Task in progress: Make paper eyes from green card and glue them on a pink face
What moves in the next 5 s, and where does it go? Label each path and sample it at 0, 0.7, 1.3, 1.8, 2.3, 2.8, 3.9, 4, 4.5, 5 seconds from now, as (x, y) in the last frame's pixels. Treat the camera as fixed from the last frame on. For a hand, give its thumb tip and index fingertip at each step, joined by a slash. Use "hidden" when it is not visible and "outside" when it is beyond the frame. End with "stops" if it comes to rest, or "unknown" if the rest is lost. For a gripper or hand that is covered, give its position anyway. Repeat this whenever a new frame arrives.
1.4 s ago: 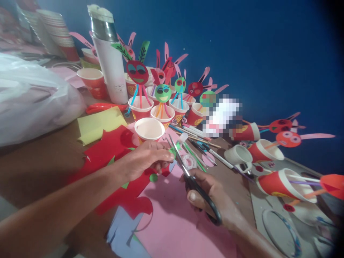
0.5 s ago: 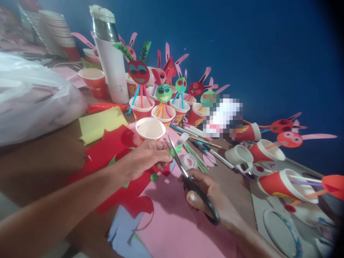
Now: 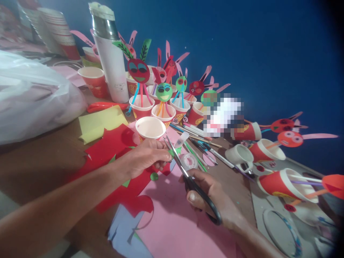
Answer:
black-handled scissors: (191, 182) (192, 180) (191, 181) (190, 183) (190, 184) (190, 183) (191, 181) (191, 181) (191, 182) (198, 175)
right hand: (183, 198)/(181, 186) (184, 194)/(182, 183) (187, 198)/(183, 186) (183, 200)/(182, 188) (181, 201)/(182, 189) (181, 197)/(182, 187) (184, 198)/(182, 185) (185, 199)/(182, 185) (185, 197)/(182, 185) (189, 185)/(186, 176)

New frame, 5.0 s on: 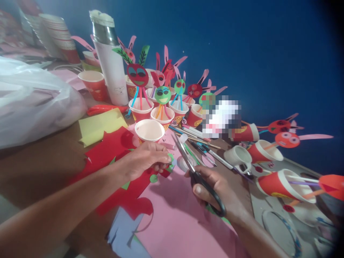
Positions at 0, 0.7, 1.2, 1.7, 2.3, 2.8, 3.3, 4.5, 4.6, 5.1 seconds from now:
black-handled scissors: (196, 177) (216, 161) (213, 161) (213, 159) (215, 161) (195, 173) (196, 174) (190, 182) stops
small green card circle: (171, 158) (188, 154) (193, 162) (197, 164) (201, 166) (186, 180) (184, 180) (177, 156) stops
left hand: (172, 160)/(165, 165) (187, 162)/(188, 163) (191, 176)/(190, 165) (183, 182)/(188, 163) (181, 177)/(189, 160) (187, 179)/(181, 180) (186, 184)/(181, 180) (182, 159)/(173, 165) stops
right hand: (188, 187)/(185, 178) (195, 163)/(204, 154) (198, 166)/(206, 156) (202, 167)/(208, 158) (204, 173)/(208, 162) (192, 186)/(189, 171) (190, 186)/(190, 173) (183, 197)/(182, 186) stops

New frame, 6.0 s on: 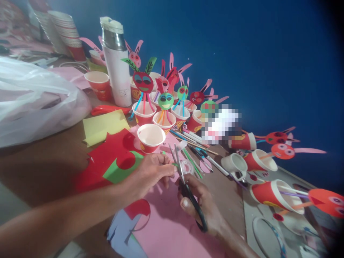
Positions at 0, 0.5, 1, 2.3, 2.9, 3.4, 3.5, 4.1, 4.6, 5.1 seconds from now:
black-handled scissors: (185, 188) (186, 188) (189, 185) (227, 180) (223, 197) (220, 192) (220, 192) (217, 186) stops
small green card circle: (175, 165) (175, 165) (176, 166) (180, 171) (175, 176) (168, 192) (168, 191) (164, 176) (170, 184) (158, 168)
left hand: (180, 169)/(172, 172) (178, 169)/(170, 172) (180, 168)/(172, 173) (186, 166)/(173, 172) (180, 171)/(170, 176) (171, 191)/(166, 192) (170, 189)/(166, 191) (168, 170)/(162, 178) (173, 182)/(167, 185) (158, 166)/(156, 170)
right hand: (178, 201)/(179, 191) (182, 201)/(179, 191) (186, 194)/(183, 188) (218, 179)/(220, 173) (219, 194)/(218, 184) (230, 203)/(222, 192) (229, 202)/(222, 191) (225, 196)/(220, 189) (180, 187)/(178, 189) (169, 171)/(172, 174)

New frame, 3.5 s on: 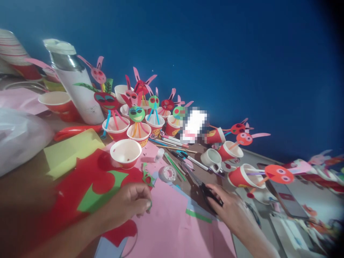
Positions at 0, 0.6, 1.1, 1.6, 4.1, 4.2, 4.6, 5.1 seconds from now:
small green card circle: (149, 207) (144, 192) (151, 199) (135, 187) hidden (106, 220) (156, 205) (156, 195)
small green card circle: hidden hidden hidden (134, 198) (142, 210) (160, 204) hidden hidden
left hand: (151, 205)/(147, 208) (147, 185)/(143, 195) (153, 196)/(149, 200) (135, 185)/(133, 190) unknown
right hand: (211, 196)/(205, 188) (208, 192)/(202, 186) (162, 198)/(160, 200) (151, 184)/(155, 185) (152, 203)/(149, 210) (163, 202)/(163, 204) (166, 203)/(162, 205) (167, 197)/(163, 199)

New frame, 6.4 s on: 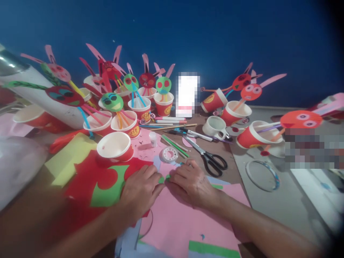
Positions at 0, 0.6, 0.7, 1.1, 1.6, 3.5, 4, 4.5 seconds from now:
right hand: (170, 180)/(173, 186) (177, 170)/(175, 176) (176, 170)/(175, 176) (177, 171)/(175, 177) (177, 175)/(174, 178) (171, 185)/(179, 192) (172, 186)/(177, 191) (174, 182)/(177, 189)

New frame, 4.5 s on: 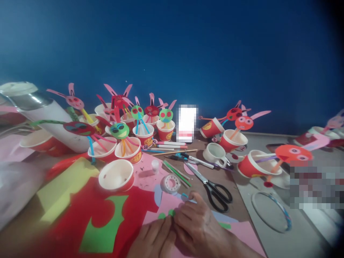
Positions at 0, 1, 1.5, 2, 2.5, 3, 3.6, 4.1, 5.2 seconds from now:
black-handled scissors: (210, 186) (210, 186) (210, 186) (201, 178) (202, 178) (214, 179) (227, 192) stops
right hand: (178, 219)/(181, 229) (198, 191)/(198, 200) (202, 185)/(200, 190) (200, 181)/(201, 179) (204, 179)/(204, 180) (221, 181)/(218, 183) (181, 215)/(180, 222) (180, 214)/(185, 225) (177, 221)/(185, 228)

